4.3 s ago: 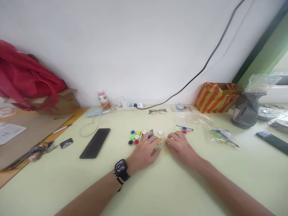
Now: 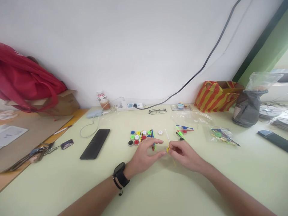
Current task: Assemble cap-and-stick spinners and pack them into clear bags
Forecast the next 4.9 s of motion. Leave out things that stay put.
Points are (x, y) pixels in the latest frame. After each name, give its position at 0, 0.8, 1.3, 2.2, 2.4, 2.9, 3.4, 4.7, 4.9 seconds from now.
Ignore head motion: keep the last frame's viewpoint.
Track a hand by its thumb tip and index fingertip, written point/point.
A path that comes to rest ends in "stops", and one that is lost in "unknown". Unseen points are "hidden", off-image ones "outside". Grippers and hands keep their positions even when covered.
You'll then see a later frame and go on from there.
yellow cap: (168, 149) hidden hidden hidden hidden (182, 139) stops
yellow stick: (170, 152) hidden hidden hidden hidden hidden hidden hidden (182, 140)
white cap: (160, 132) (163, 139) (164, 144) (156, 139) (157, 139) (161, 144) stops
white stick: (166, 134) (168, 137) (174, 155) (166, 139) (170, 141) (165, 145) (164, 147) (163, 148) (166, 151)
left hand: (165, 153)/(164, 145) (169, 162)/(169, 138) (164, 154)/(168, 144) (159, 144)/(159, 136) (160, 145)/(160, 136) (166, 153)/(166, 142) (164, 150)/(167, 146) (163, 146)/(160, 143) (162, 147)/(161, 143)
right hand: (170, 151)/(176, 156) (173, 143)/(171, 145) (175, 151)/(170, 153) (172, 140)/(172, 145) (171, 142)/(167, 144) (167, 146)/(164, 147) (166, 146)/(165, 146) (173, 141)/(178, 155) (166, 147)/(166, 149)

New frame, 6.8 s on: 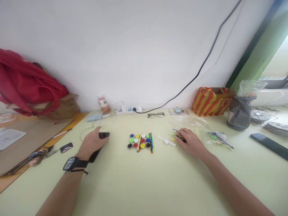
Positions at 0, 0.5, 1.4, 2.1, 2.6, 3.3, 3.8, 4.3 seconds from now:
clear plastic bag: (197, 122) (197, 122) (194, 123) (194, 122) (186, 123) (161, 126) (160, 127) (154, 128)
left hand: (106, 136)/(101, 127) (106, 136)/(100, 127) (106, 137)/(100, 127) (106, 136)/(98, 127) (108, 133)/(101, 124) (153, 118)/(150, 106) (146, 128)/(149, 123) (153, 126)/(152, 128)
right hand: (179, 138)/(176, 135) (178, 139)/(175, 136) (195, 131)/(192, 130) (199, 128)/(198, 123) unknown

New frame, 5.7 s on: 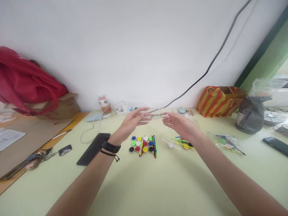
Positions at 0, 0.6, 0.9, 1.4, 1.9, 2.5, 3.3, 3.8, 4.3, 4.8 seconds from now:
white cap: (171, 145) (171, 145) (171, 145) (171, 145) (171, 145) (173, 140) (163, 123) (152, 138) stops
white stick: (171, 144) (171, 144) (171, 144) (171, 144) (171, 144) (173, 140) (163, 123) (152, 138) stops
blue cap-and-stick spinner: (184, 137) (184, 137) (184, 137) (184, 137) (184, 137) (184, 137) (184, 137) (182, 137) (178, 114) (172, 123)
clear plastic bag: (155, 113) (159, 125) (159, 128) (163, 129) (160, 126) (155, 126) (153, 133) (151, 136) stops
left hand: (146, 112)/(149, 109) (155, 119)/(163, 118) (150, 112)/(165, 121) (170, 147)/(169, 115) (155, 137)/(156, 115) (151, 138)/(152, 125) (158, 139)/(162, 133) (157, 137)/(162, 132) (157, 136)/(163, 132) (159, 138)/(165, 133)
right hand: (167, 113)/(163, 115) (178, 123)/(156, 118) (177, 114)/(152, 122) (171, 109)/(155, 125) (171, 113)/(168, 120) (171, 136)/(166, 136) (169, 116)/(168, 118) (182, 137)/(180, 138) (183, 114)/(183, 114) (180, 120)/(179, 121)

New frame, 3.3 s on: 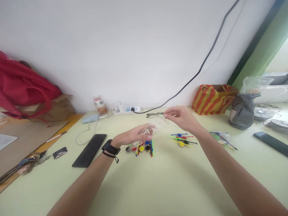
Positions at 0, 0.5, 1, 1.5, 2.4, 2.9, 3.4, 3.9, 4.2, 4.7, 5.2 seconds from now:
white cap: (158, 122) (147, 137) (147, 136) (148, 137) (147, 139) hidden hidden hidden hidden hidden hidden
white stick: (158, 122) (147, 137) (147, 136) (148, 137) (147, 139) hidden hidden hidden hidden hidden hidden
blue cap-and-stick spinner: (179, 135) (178, 135) (173, 113) (166, 122) (152, 135) (155, 128) (172, 150) (175, 155) (176, 158) (166, 147) (166, 147)
green cap-and-stick spinner: (177, 139) (177, 139) (177, 139) (177, 139) (177, 139) (177, 139) (178, 136) (179, 133) (178, 128) (185, 108) (170, 126)
clear plastic bag: (148, 132) (146, 135) (146, 135) (147, 136) (150, 135) (155, 126) (172, 143) (175, 154) (174, 155) (166, 143) (165, 143)
left hand: (153, 138)/(158, 131) (152, 135)/(158, 130) (152, 135)/(159, 131) (154, 137)/(161, 132) (149, 122)/(160, 128) (165, 136)/(162, 129) (175, 154)/(171, 142) (183, 168)/(181, 149) (183, 166)/(179, 155) (175, 155)/(170, 145) (174, 153)/(170, 146)
right hand: (163, 115)/(164, 117) (178, 136)/(176, 136) (178, 112)/(178, 112) (174, 119)/(174, 119) (170, 123)/(172, 127) (179, 136)/(177, 133) (181, 139)/(179, 138) (183, 136)/(179, 136) (181, 131)/(180, 129) (187, 105)/(186, 107) (173, 124)/(172, 127)

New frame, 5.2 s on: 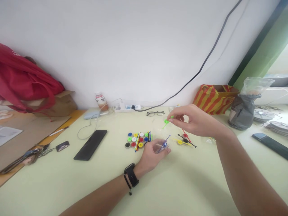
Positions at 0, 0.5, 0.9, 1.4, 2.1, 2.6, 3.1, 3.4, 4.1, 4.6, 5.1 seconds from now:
blue cap-and-stick spinner: (165, 145) (165, 146) (164, 145) (164, 143) (172, 145) (168, 145) (169, 145) (169, 145) (166, 142) (165, 142) (167, 141)
green cap-and-stick spinner: (167, 121) (171, 129) (169, 132) (167, 138) (168, 145) (164, 149) (162, 149) (163, 150) (162, 147) stops
red cap-and-stick spinner: (185, 136) (185, 136) (185, 136) (185, 136) (185, 136) (185, 136) (186, 137) (189, 133) (162, 127) (158, 141) (160, 140)
clear plastic bag: (163, 140) (164, 141) (163, 142) (163, 142) (167, 146) (166, 146) (166, 149) (166, 148) (162, 142) (159, 141) (162, 142)
left hand: (171, 150)/(168, 144) (171, 151)/(170, 146) (170, 150)/(169, 144) (169, 148)/(167, 142) (174, 155)/(170, 144) (175, 157)/(172, 148) (174, 154)/(172, 148) (174, 153)/(173, 146) (173, 150)/(169, 141) (169, 147)/(168, 142) (172, 149)/(168, 141)
right hand: (171, 122)/(170, 124) (175, 128)/(178, 134) (175, 130)/(176, 135) (177, 132)/(170, 131) (180, 136)/(178, 141) (178, 115)/(178, 116) (184, 134)/(183, 132) (185, 130)/(183, 128) (164, 121)/(165, 122) (161, 128)/(160, 130) (165, 132)/(165, 135)

